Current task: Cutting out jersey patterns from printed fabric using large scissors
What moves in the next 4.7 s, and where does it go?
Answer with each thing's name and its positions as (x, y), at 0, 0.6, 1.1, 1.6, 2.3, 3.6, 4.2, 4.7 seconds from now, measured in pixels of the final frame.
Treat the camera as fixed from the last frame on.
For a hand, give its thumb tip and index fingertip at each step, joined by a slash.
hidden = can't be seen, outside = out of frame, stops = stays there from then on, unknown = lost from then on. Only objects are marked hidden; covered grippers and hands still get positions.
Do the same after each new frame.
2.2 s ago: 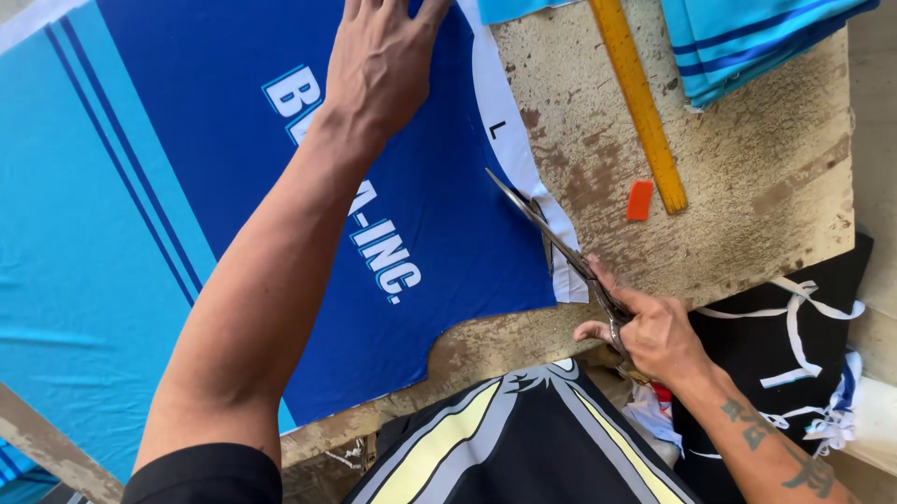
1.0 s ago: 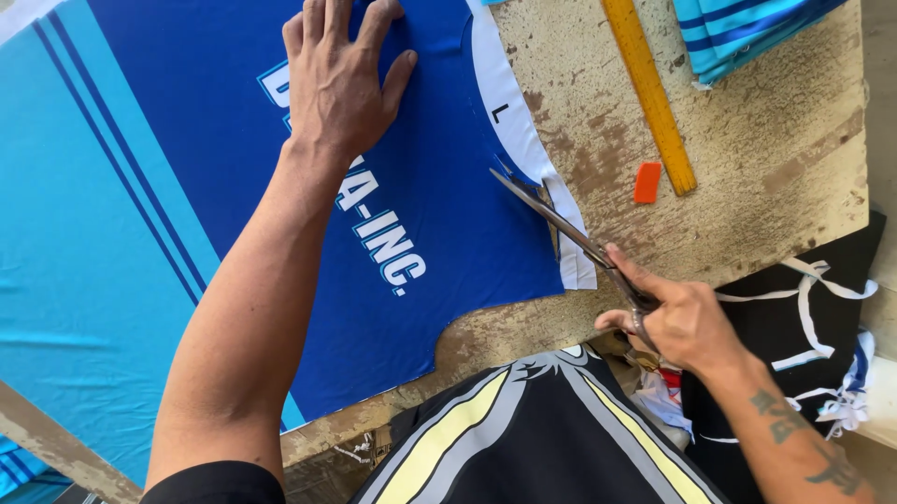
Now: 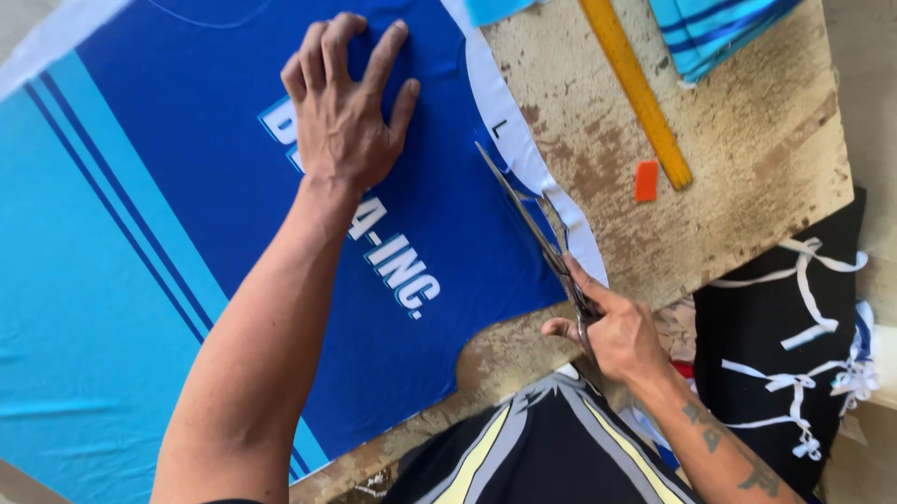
large metal scissors: (558, 263) (520, 233) (508, 227) (474, 218) (475, 217) (400, 200) (527, 203) (541, 145)
left hand: (416, 75)/(395, 24) (414, 80)/(395, 25) (409, 80)/(393, 27) (403, 77)/(389, 28) (403, 84)/(389, 33) (391, 89)/(374, 42) (408, 81)/(388, 22) (414, 89)/(384, 24)
right hand: (548, 322)/(565, 251) (500, 304)/(533, 235) (484, 298)/(520, 230) (428, 275)/(489, 221) (426, 275)/(492, 221) (347, 224)/(407, 217) (519, 257)/(533, 205) (557, 201)/(551, 156)

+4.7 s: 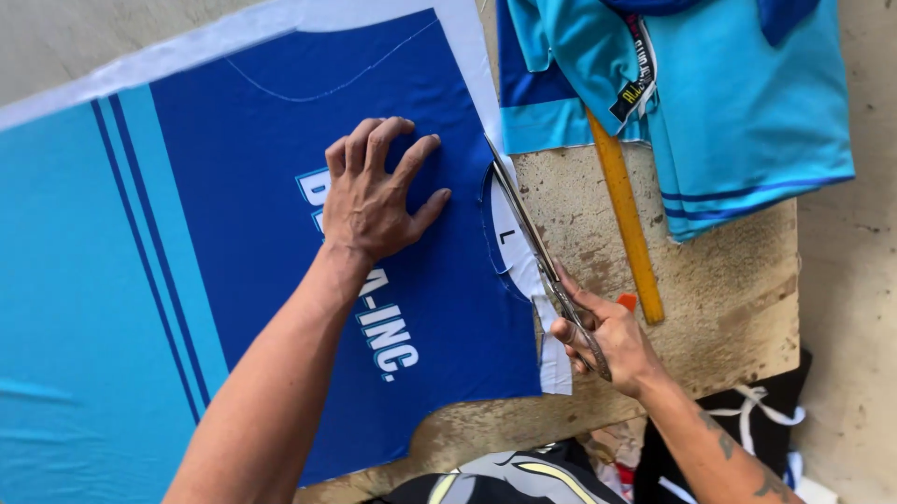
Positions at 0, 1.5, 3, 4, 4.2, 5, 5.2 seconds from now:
large metal scissors: (544, 263) (498, 147) (677, 415) (633, 380) (616, 390) (594, 316) (578, 315)
blue printed jersey panel: (210, 273) (210, 273) (210, 273) (223, 337) (219, 382) (268, 476) (264, 478)
white fabric strip marked L: (521, 263) (521, 263) (556, 267) hidden hidden hidden hidden
left hand: (445, 191)/(435, 139) (447, 190)/(424, 125) (573, 330)/(553, 295) (323, 459)/(215, 432) (298, 503)/(189, 462) (463, 439)/(442, 416) (464, 441)/(443, 418)
right hand: (547, 320)/(551, 273) (489, 211)/(505, 170) (644, 461)/(708, 417) (633, 439)/(655, 371) (625, 447)/(629, 378) (654, 365)/(611, 301) (637, 358)/(590, 298)

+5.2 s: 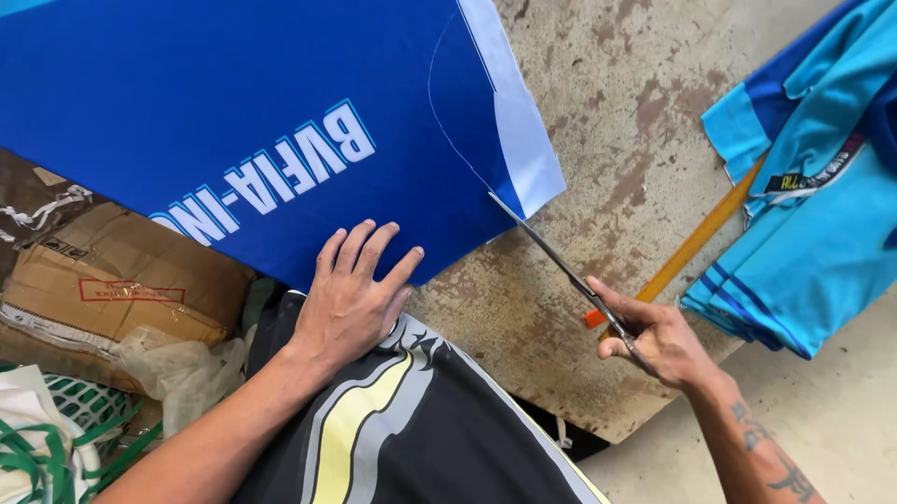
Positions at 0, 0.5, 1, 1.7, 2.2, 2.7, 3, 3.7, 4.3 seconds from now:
large metal scissors: (577, 283) (574, 276) (552, 251) (527, 245) (500, 236) (461, 227) (435, 223) (394, 191) (372, 148)
blue printed jersey panel: (238, 98) (249, 99) (223, 95) (194, 46) outside outside outside stops
left hand: (408, 286)/(418, 250) (408, 283)/(419, 248) (407, 283)/(419, 248) (405, 287)/(419, 247) (399, 298)/(418, 244) (366, 299)/(395, 243) (345, 191)/(376, 152) (294, 57)/outside (286, 52)/outside
right hand: (597, 346)/(593, 281) (588, 345)/(588, 281) (563, 326)/(574, 254) (525, 322)/(545, 250) (488, 311)/(519, 242) (437, 306)/(470, 246) (384, 298)/(449, 242) (310, 244)/(397, 218) (264, 175)/(372, 176)

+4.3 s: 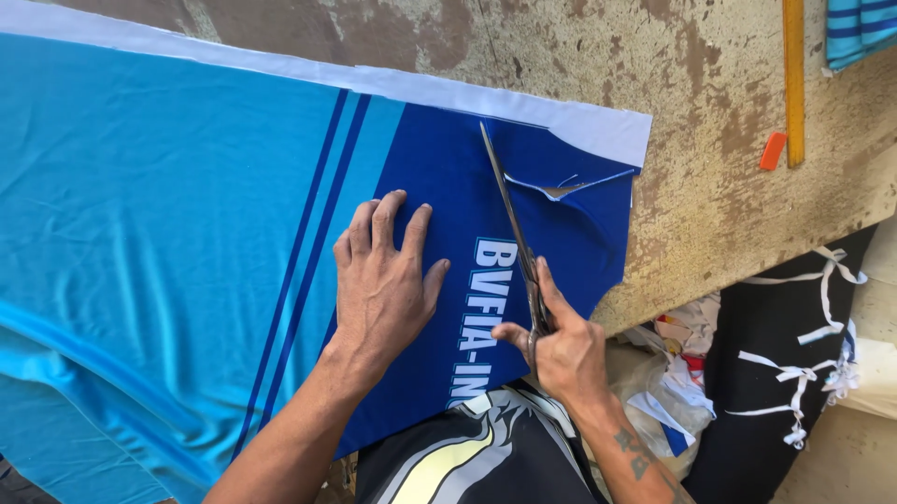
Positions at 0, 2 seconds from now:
large metal scissors: (523, 252) (688, 155)
blue printed jersey panel: (287, 252) (366, 303)
left hand: (441, 265)/(426, 215) (344, 246)/(343, 261)
right hand: (494, 336)/(540, 267) (772, 217)/(731, 155)

